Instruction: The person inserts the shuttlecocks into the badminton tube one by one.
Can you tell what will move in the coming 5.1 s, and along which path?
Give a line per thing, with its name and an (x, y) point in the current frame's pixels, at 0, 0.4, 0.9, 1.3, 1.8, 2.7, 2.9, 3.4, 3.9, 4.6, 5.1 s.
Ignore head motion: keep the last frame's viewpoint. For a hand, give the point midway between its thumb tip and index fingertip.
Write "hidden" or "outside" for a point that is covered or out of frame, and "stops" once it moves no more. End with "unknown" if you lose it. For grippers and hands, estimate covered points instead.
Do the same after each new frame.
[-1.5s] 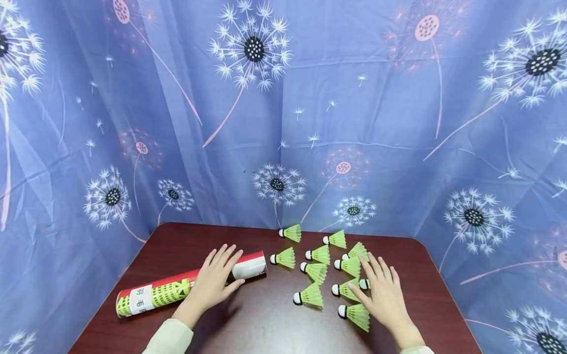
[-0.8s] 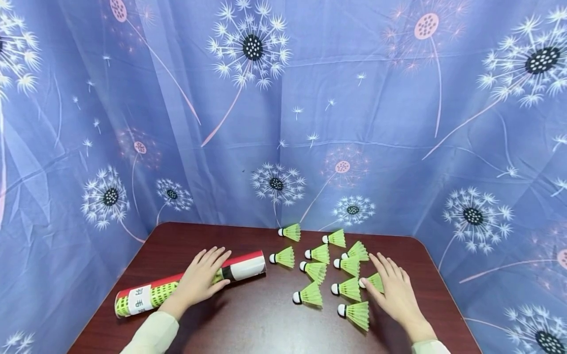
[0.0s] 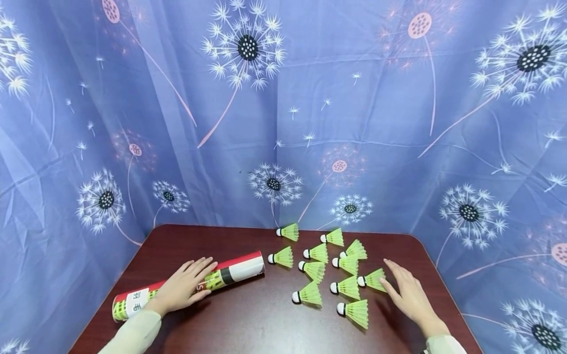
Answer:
red and white badminton tube: (189, 286) (189, 286) (189, 286) (189, 287) (190, 287) (198, 286) (201, 286) (202, 286) (207, 284) stops
yellow-green shuttlecock: (372, 280) (372, 280) (372, 280) (372, 279) (375, 278) (377, 268) (374, 264) (362, 258) (345, 255) (321, 255) (303, 264)
left hand: (216, 279) (209, 282) (210, 284) (211, 285) (211, 285) (218, 287) (221, 287) (222, 287) (225, 287) (227, 286) (229, 289)
right hand: (385, 271) (386, 275) (386, 280) (387, 281) (389, 282) (393, 274) (390, 270) (376, 265) (358, 262) (334, 263) (315, 270)

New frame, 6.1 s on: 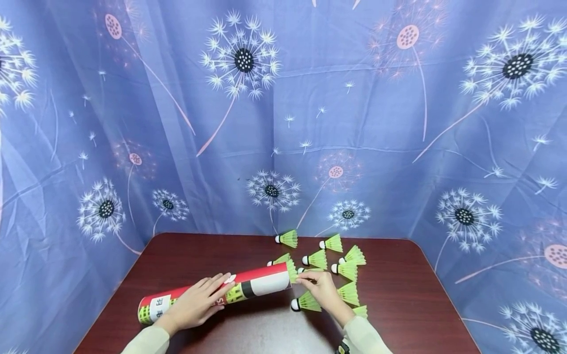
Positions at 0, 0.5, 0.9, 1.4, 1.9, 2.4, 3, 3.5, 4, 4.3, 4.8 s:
right hand: (299, 280) (298, 280) (295, 284) (296, 288) (295, 287) (316, 279) (350, 272) (362, 281) (359, 290) stops

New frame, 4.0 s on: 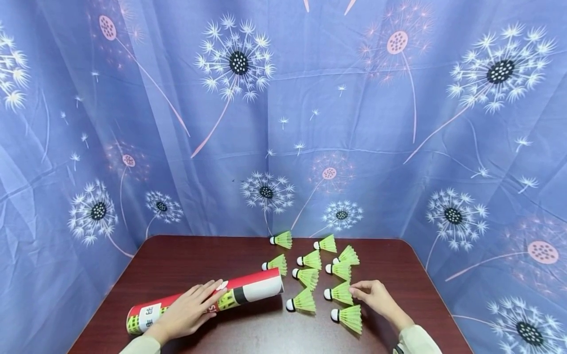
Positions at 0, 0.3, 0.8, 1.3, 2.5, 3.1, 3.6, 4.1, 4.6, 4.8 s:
yellow-green shuttlecock: (339, 293) (339, 292) (339, 291) (339, 288) (308, 271) (291, 272) (288, 274) (288, 276) hidden hidden
right hand: (352, 289) (351, 290) (351, 290) (351, 287) (324, 273) (302, 274) (293, 277) (290, 280) stops

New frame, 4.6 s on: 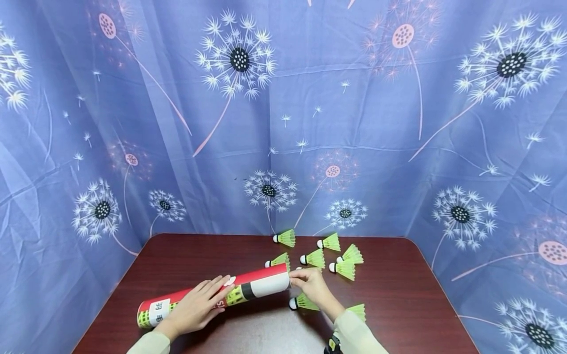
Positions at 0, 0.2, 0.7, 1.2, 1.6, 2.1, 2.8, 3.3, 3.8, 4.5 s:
yellow-green shuttlecock: (343, 268) (343, 268) (343, 268) (343, 268) (343, 268) (343, 268) (342, 268) (343, 270) (337, 264) (314, 262)
right hand: (292, 280) (290, 280) (303, 274) (336, 262) (352, 258) (357, 265) (353, 273) (356, 274) (350, 268) (328, 266)

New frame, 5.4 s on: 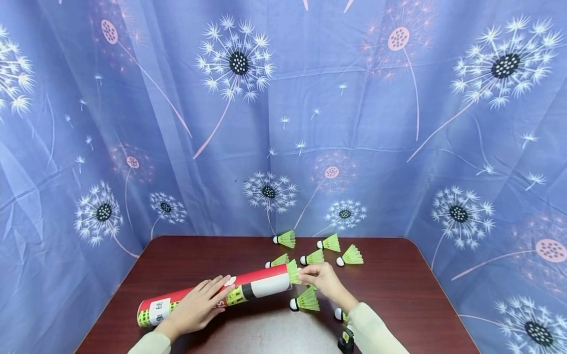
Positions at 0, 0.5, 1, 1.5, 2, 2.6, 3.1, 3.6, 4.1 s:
right hand: (300, 278) (297, 281) (292, 282) (291, 283) (292, 283) (302, 280) (331, 269) (355, 280) (368, 303)

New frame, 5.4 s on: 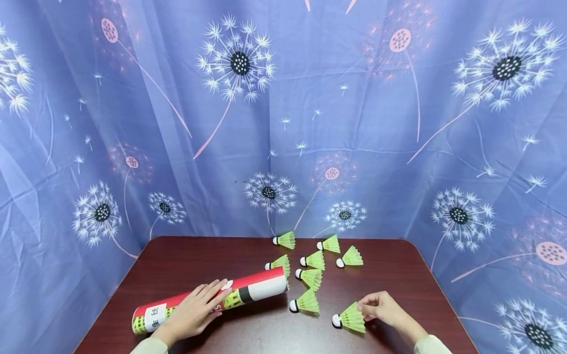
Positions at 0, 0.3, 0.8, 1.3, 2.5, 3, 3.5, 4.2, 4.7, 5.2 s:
yellow-green shuttlecock: (349, 318) (348, 308) (343, 290) (326, 275) (300, 277) (298, 280) (297, 280) hidden hidden hidden
right hand: (361, 309) (360, 303) (355, 288) (339, 274) (304, 275) (298, 278) (296, 280) (294, 280) (314, 276) (322, 290)

